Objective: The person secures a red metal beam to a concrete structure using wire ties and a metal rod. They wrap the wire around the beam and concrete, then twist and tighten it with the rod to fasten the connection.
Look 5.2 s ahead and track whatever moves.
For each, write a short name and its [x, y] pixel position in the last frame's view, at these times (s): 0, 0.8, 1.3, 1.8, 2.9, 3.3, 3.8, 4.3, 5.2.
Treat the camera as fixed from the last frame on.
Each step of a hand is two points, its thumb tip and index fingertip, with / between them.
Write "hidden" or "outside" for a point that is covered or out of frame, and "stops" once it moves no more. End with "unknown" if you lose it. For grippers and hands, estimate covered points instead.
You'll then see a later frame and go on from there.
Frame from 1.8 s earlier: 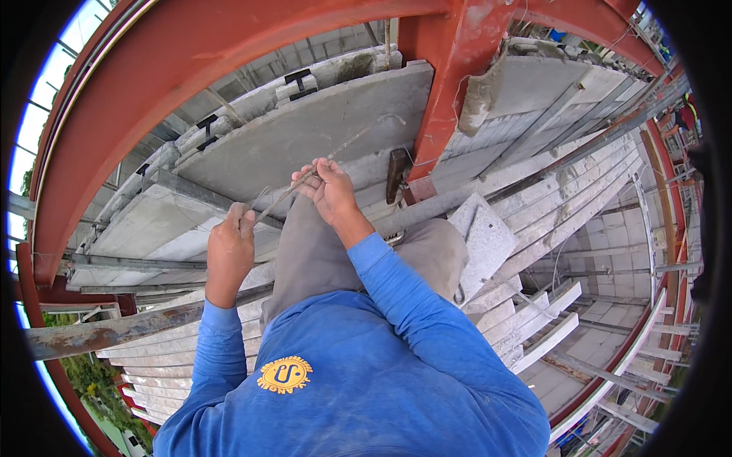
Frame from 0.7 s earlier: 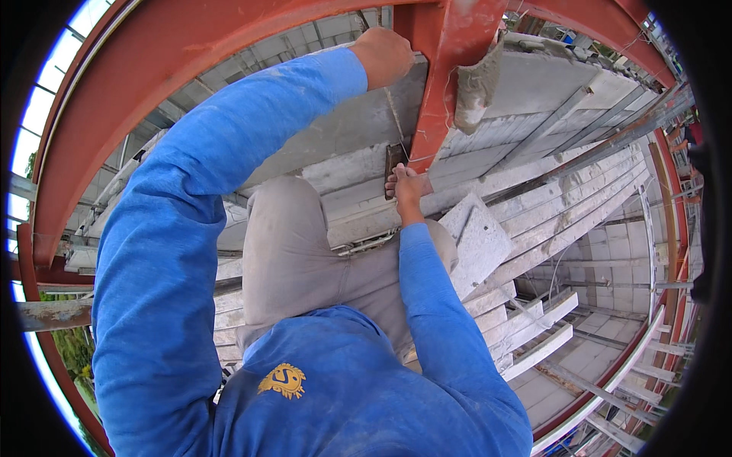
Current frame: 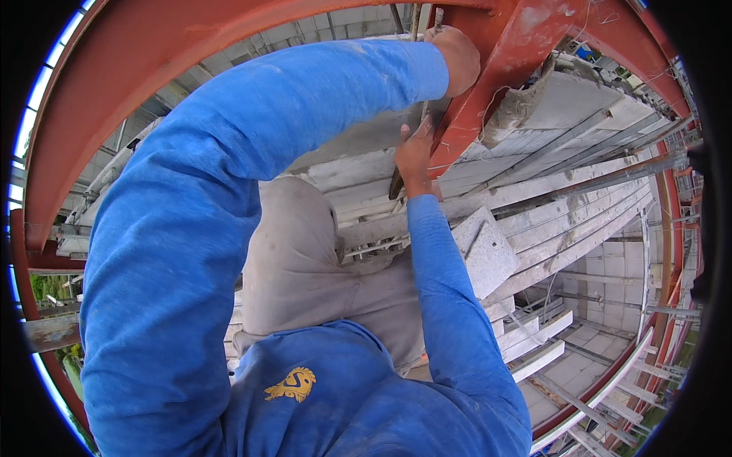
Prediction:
straight steel rebar rod: [427, 103] [469, 84] [474, 111] [488, 114] [482, 107] [468, 82] [473, 88] [475, 96] [459, 85]
left hand: [443, 78]/[447, 74] [377, 69]/[375, 70] [411, 159]/[415, 161] [427, 163]/[429, 163] [417, 155]/[420, 156] [411, 153]/[413, 152] [415, 155]/[418, 151] [410, 152]/[413, 153] [413, 150]/[410, 155]
right hand: [407, 125]/[431, 115] [430, 119]/[438, 116] [433, 128]/[437, 127] [440, 132]/[444, 132] [436, 124]/[437, 123] [431, 116]/[435, 118] [434, 120]/[437, 121] [429, 127]/[435, 123] [425, 118]/[434, 114]

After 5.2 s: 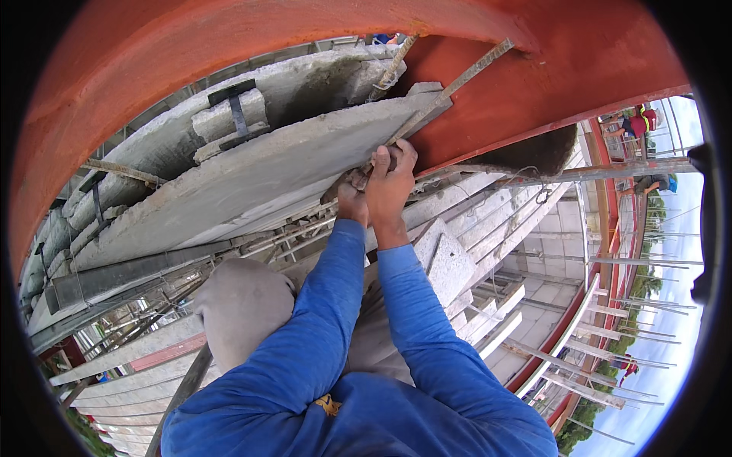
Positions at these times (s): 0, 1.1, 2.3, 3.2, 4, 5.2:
straight steel rebar rod: [429, 107] [353, 78] [348, 74] [370, 96] [391, 118] [408, 122]
metal twisting hook with loop handle: hidden [426, 259] [365, 240] [374, 239] [338, 214] [325, 228]
left hand: [358, 169]/[356, 177] [340, 163]/[331, 170] [338, 164]/[332, 167] [351, 176]/[358, 180] [348, 169]/[360, 172] [445, 92]/[456, 71]
right hand: [387, 149]/[396, 142] [417, 308]/[417, 308] [373, 257]/[370, 250] [387, 252]/[380, 245] [333, 235]/[347, 218] [325, 253]/[323, 230]

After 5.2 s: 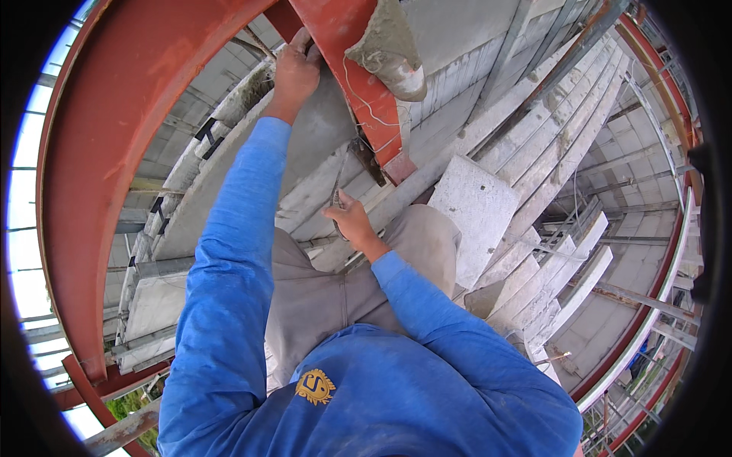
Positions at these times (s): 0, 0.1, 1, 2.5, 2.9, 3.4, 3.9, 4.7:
straight steel rebar rod: [332, 82] [340, 90] [341, 66] [326, 107] [324, 76] stops
metal twisting hook with loop handle: [337, 194] [341, 191] [344, 183] [380, 169] [384, 174] [384, 171] [391, 173] [381, 178]
left hand: [321, 48]/[322, 29] [331, 51]/[333, 34] [340, 42]/[348, 38] [343, 38]/[324, 24] [344, 115]/[345, 114] [353, 162]/[351, 166] [355, 158]/[355, 166] [360, 152]/[357, 164]
right hand: [324, 210]/[328, 194] [327, 207]/[333, 192] [337, 209]/[351, 193] [382, 183]/[380, 181] [382, 185]/[380, 183] [387, 183]/[383, 182] [400, 186]/[392, 183] [393, 203]/[391, 185]

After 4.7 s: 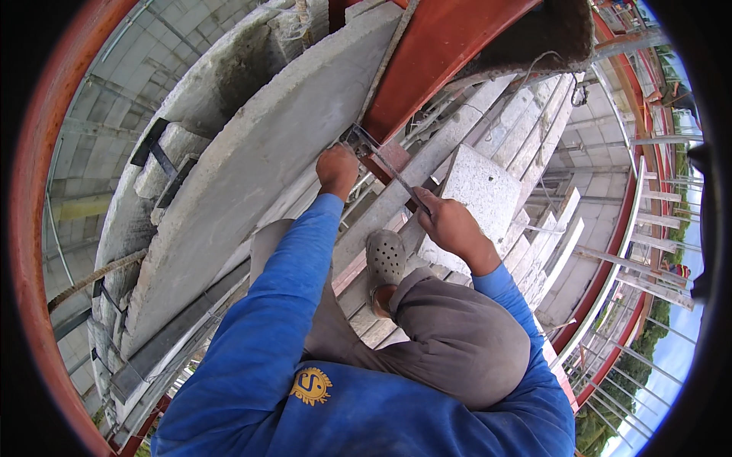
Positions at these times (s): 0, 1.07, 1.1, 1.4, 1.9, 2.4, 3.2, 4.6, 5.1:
metal twisting hook with loop handle: [403, 183] [399, 186] [409, 189] [422, 192] [452, 209] [423, 185] [385, 185] [332, 200] [337, 217]
thin tie wire: [352, 135] [354, 133] [360, 134] [364, 130] [368, 127] [359, 130] [360, 127] [360, 129] [362, 134]
left hand: [349, 143]/[342, 157] [354, 147]/[349, 149] [355, 146]/[350, 148] [358, 141]/[357, 143] [362, 137]/[366, 139] [345, 137]/[348, 136] [350, 134]/[353, 132] [349, 129]/[355, 129] [402, 80]/[385, 50]
right hand: [423, 214]/[416, 191] [419, 241]/[422, 223] [423, 243]/[426, 225] [442, 240]/[447, 227] [468, 246]/[473, 237] [449, 215]/[443, 203] [391, 196]/[385, 185] [334, 211]/[330, 217] [327, 228]/[328, 233]

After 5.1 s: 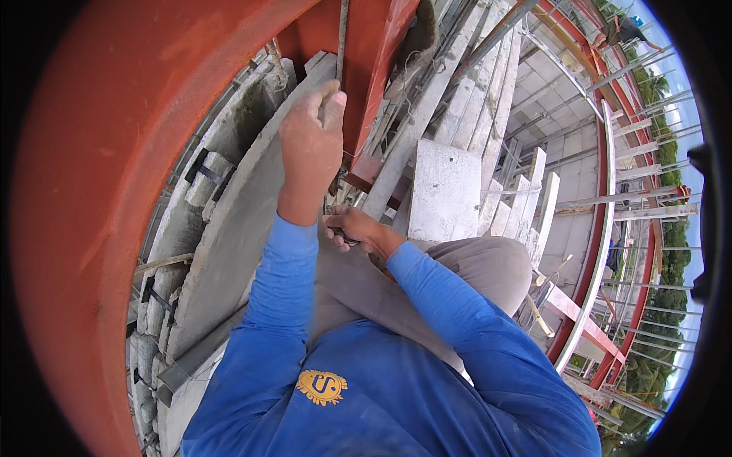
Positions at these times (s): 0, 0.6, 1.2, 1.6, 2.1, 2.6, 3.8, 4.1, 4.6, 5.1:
straight steel rebar rod: [341, 57] [335, 62] [334, 78] [335, 79] [335, 81] [334, 85] [332, 92] [332, 90] [333, 85] [329, 89]
metal twisting hook with loop handle: [331, 211] [325, 207] [327, 205] [344, 200] [361, 203] [362, 201] [357, 195] [360, 192] [336, 193] [318, 203]
left hand: [341, 98]/[329, 84] [343, 46]/[326, 34] [339, 44]/[328, 36] [343, 43]/[331, 30] [341, 45]/[330, 36] [345, 44]/[337, 34] stops
right hand: [325, 221]/[327, 226] [323, 217]/[327, 221] [324, 222]/[330, 226] [348, 231]/[354, 239] [372, 213]/[372, 224] [359, 216]/[361, 225] [353, 210]/[352, 207] [355, 209]/[357, 205] [337, 211]/[345, 186] [316, 203]/[311, 203]

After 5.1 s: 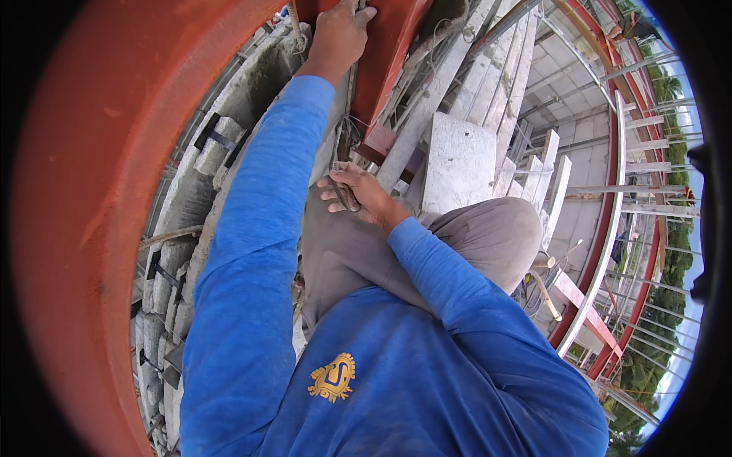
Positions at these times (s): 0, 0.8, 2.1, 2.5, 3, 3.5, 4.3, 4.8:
metal twisting hook with loop handle: [335, 171] [370, 167] [365, 162] [370, 166] [363, 165] [356, 167] [355, 169] [371, 170]
right hand: [333, 172]/[327, 171] [377, 211]/[381, 208] [365, 176]/[367, 179] [366, 177]/[368, 172] [351, 191]/[353, 181] [356, 192]/[363, 176] [359, 189]/[358, 192] [383, 194]/[380, 181]

